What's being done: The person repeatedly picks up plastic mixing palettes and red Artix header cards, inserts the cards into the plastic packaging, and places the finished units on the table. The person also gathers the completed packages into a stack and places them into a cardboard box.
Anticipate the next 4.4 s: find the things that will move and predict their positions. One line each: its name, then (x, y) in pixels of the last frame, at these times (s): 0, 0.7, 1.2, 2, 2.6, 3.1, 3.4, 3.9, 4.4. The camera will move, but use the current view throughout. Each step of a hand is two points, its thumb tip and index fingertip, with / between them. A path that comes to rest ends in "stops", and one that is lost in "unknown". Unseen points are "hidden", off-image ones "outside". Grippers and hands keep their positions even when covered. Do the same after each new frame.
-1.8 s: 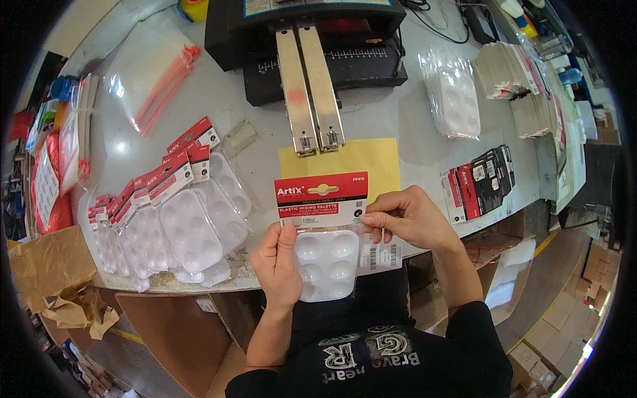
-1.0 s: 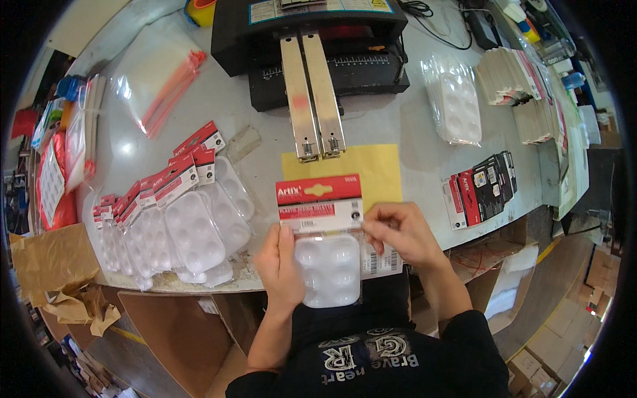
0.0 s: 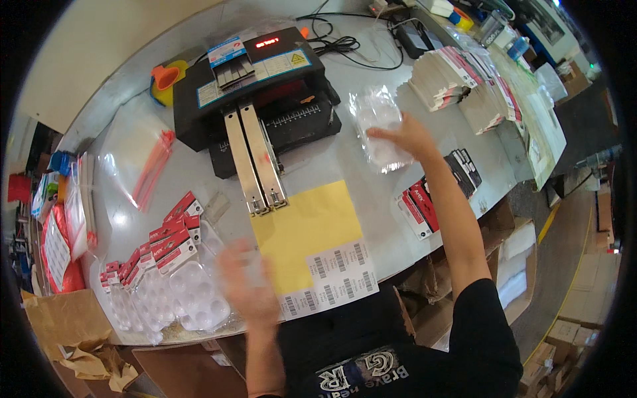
bagged white palette with red header card: (194, 284) (194, 284) (207, 256) (176, 251) stops
stack of bagged white palettes: (381, 131) (310, 289) stops
white palette in clear bag: hidden hidden hidden (330, 298) (321, 307) (305, 299) (305, 298) (290, 257) (210, 291)
red Artix header card: hidden hidden (424, 201) (368, 228) (318, 253) (290, 246) (289, 243) (265, 203) (182, 250)
left hand: (260, 263)/(243, 246) (316, 307)/(283, 290) (231, 262)/(222, 241) (302, 282)/(303, 281) (292, 279)/(300, 279) (264, 273)/(277, 272) (262, 271)/(276, 271) (246, 224)/(258, 235) (180, 269)/(176, 272)
right hand: (370, 134)/(395, 120) (326, 288)/(338, 259) (413, 212)/(450, 176) (357, 247)/(355, 214) (309, 265)/(313, 242) (332, 251)/(333, 256) (332, 252)/(333, 258) (304, 206)/(304, 215) (427, 197)/(441, 179)

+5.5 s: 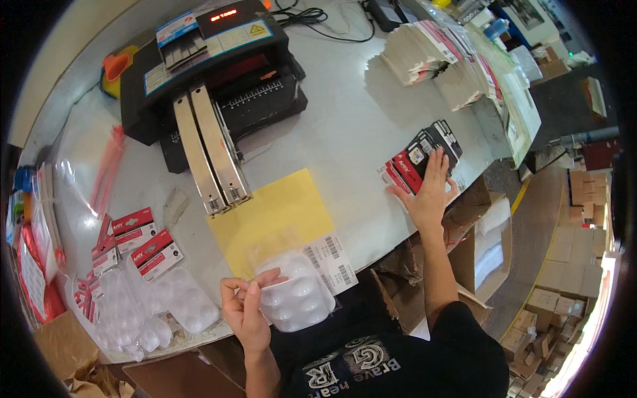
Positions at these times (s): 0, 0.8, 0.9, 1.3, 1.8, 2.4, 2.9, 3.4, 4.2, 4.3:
white palette in clear bag: (297, 298) (289, 322) (279, 323) (284, 319) (258, 311) (260, 314) (248, 274) (208, 289) (175, 302) (175, 302)
red Artix header card: (401, 174) (316, 241) (313, 235) (303, 249) (252, 243) (248, 249) (227, 211) (178, 230) (144, 259) (144, 259)
left hand: (254, 285)/(248, 283) (279, 282)/(288, 275) (274, 283)/(284, 278) (270, 285)/(279, 285) (228, 281)/(241, 274) (226, 275)/(239, 278) (212, 233)/(227, 247) (163, 250)/(174, 249) (263, 278)/(270, 281) (266, 279)/(273, 280)
right hand: (391, 188)/(435, 153) (299, 269)/(299, 238) (296, 264)/(298, 237) (288, 269)/(291, 242) (305, 254)/(303, 257) (299, 255)/(301, 257) (277, 210)/(278, 216) (351, 176)/(374, 148) (389, 180)/(407, 154) (385, 186)/(400, 161)

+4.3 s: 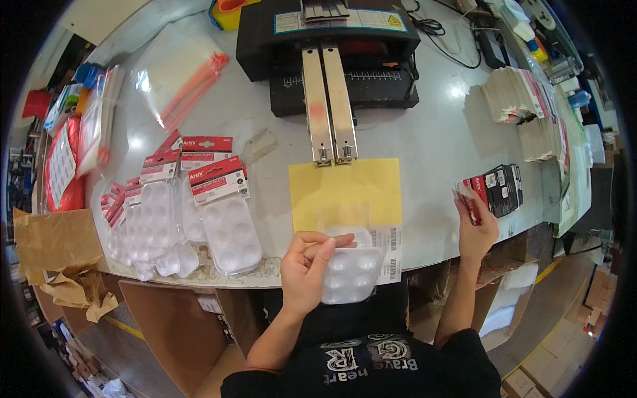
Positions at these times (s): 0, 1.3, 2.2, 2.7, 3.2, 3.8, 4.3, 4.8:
white palette in clear bag: (351, 273) (331, 273) (206, 232) stops
red Artix header card: (470, 199) (334, 209) (188, 184) stops
white palette in clear bag: hidden hidden hidden (347, 265) (353, 282) (333, 271) (331, 277) (331, 220)
red Artix header card: hidden hidden (468, 199) (472, 201) (376, 226) (333, 207) (331, 211) (321, 154)
left hand: (331, 243)/(336, 248) (294, 228)/(303, 230) (213, 216)/(197, 215) (322, 236)/(318, 238) (338, 251)/(340, 244) (295, 232)/(304, 231) (294, 232)/(303, 235) (294, 176)/(301, 188)
right hand: (456, 202)/(475, 185) (375, 236)/(372, 239) (465, 206)/(506, 185) (464, 206)/(480, 192) (371, 244)/(377, 222) (377, 233)/(375, 240) (374, 235)/(370, 238) (368, 174)/(361, 182)

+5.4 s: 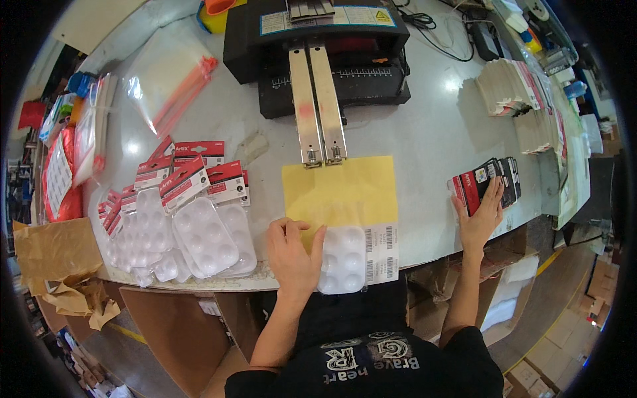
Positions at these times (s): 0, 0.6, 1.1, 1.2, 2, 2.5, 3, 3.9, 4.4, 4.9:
white palette in clear bag: hidden (350, 266) (349, 272) (351, 274) (331, 277) (323, 218) (195, 260) stops
red Artix header card: (463, 194) (424, 217) (366, 222) (366, 225) (329, 212) (309, 153) (166, 210) stops
white palette in clear bag: hidden hidden hidden hidden hidden (338, 263) (338, 263) (349, 271) (340, 282) (324, 265)
red Artix header card: hidden hidden hidden hidden hidden hidden (461, 194) (410, 214) (360, 226) (322, 204)
left hand: (312, 233)/(299, 229) (327, 244)/(322, 240) (332, 246)/(336, 241) (330, 246)/(334, 244) (292, 232)/(300, 239) (283, 179)/(291, 192) (247, 223)/(228, 222) (332, 248)/(340, 238) (325, 248)/(332, 246) (287, 228)/(298, 227)
right hand: (454, 197)/(498, 179) (415, 225)/(419, 200) (363, 234)/(369, 216) (364, 234)/(370, 215) (370, 234)/(372, 236) (354, 172)/(352, 179) (455, 198)/(493, 178) (408, 222)/(418, 196) (352, 243)/(358, 217) (367, 230)/(364, 236)

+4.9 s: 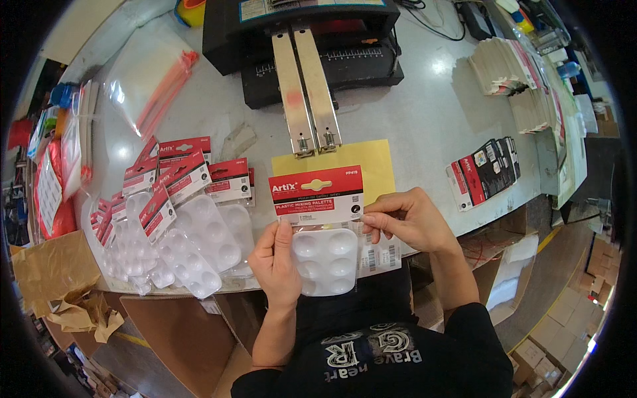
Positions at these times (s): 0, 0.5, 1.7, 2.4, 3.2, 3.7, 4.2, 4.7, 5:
white palette in clear bag: (325, 262) (318, 215) (229, 231) (224, 232) hidden hidden hidden hidden hidden
red Artix header card: (317, 195) (299, 147) (191, 193) (196, 174) hidden hidden hidden hidden hidden
stack of packaged Artix palettes: hidden hidden hidden hidden (203, 203) (212, 206) (212, 216) (207, 225) (236, 198)
left hand: (283, 223)/(294, 221) (275, 172)/(283, 186) (252, 242)/(229, 206) (227, 241)/(199, 213) (195, 223)/(157, 215) (201, 232)/(187, 223) (192, 248)/(194, 222) (234, 285)/(144, 213) (262, 244)/(201, 189)
right hand: (367, 219)/(365, 226) (349, 164)/(342, 170) (446, 183)/(493, 157) (447, 178)/(487, 153) (223, 195)/(241, 156) (226, 216)/(235, 186) (223, 244)/(232, 190) (235, 271)/(213, 155) (251, 241)/(238, 177)

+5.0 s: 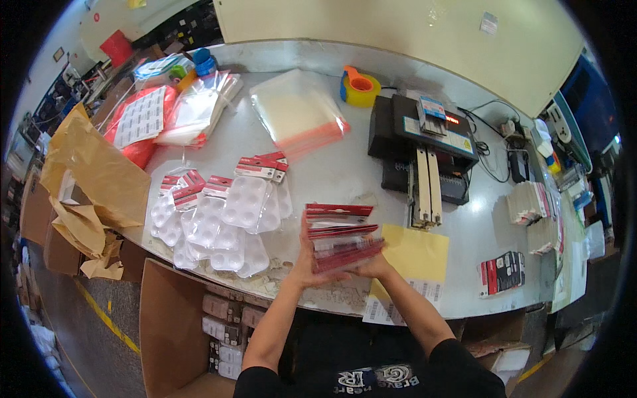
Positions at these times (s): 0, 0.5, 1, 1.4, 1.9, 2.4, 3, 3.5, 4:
stack of packaged Artix palettes: (341, 239) (361, 218) (341, 209) (349, 217) (334, 228) (341, 233) (315, 209) (301, 247) (314, 307)
small bunch of packaged Artix palettes: (253, 194) (260, 195) (286, 193) (302, 192) hidden hidden hidden hidden hidden
left hand: (343, 280)/(312, 220) (267, 186)/(232, 176) (300, 192)/(257, 177) (312, 208)/(289, 193) (332, 295)/(305, 218) (342, 281)/(326, 234) (321, 255)/(293, 205) (308, 285)/(306, 252) (305, 307)/(321, 287)
right hand: (343, 272)/(345, 226) (341, 260)/(347, 231) (330, 230)/(337, 213) (352, 251)/(349, 222) (336, 285)/(346, 220) (334, 281)/(348, 227) (320, 256)/(336, 198) (325, 294)/(338, 234) (359, 315)/(361, 295)

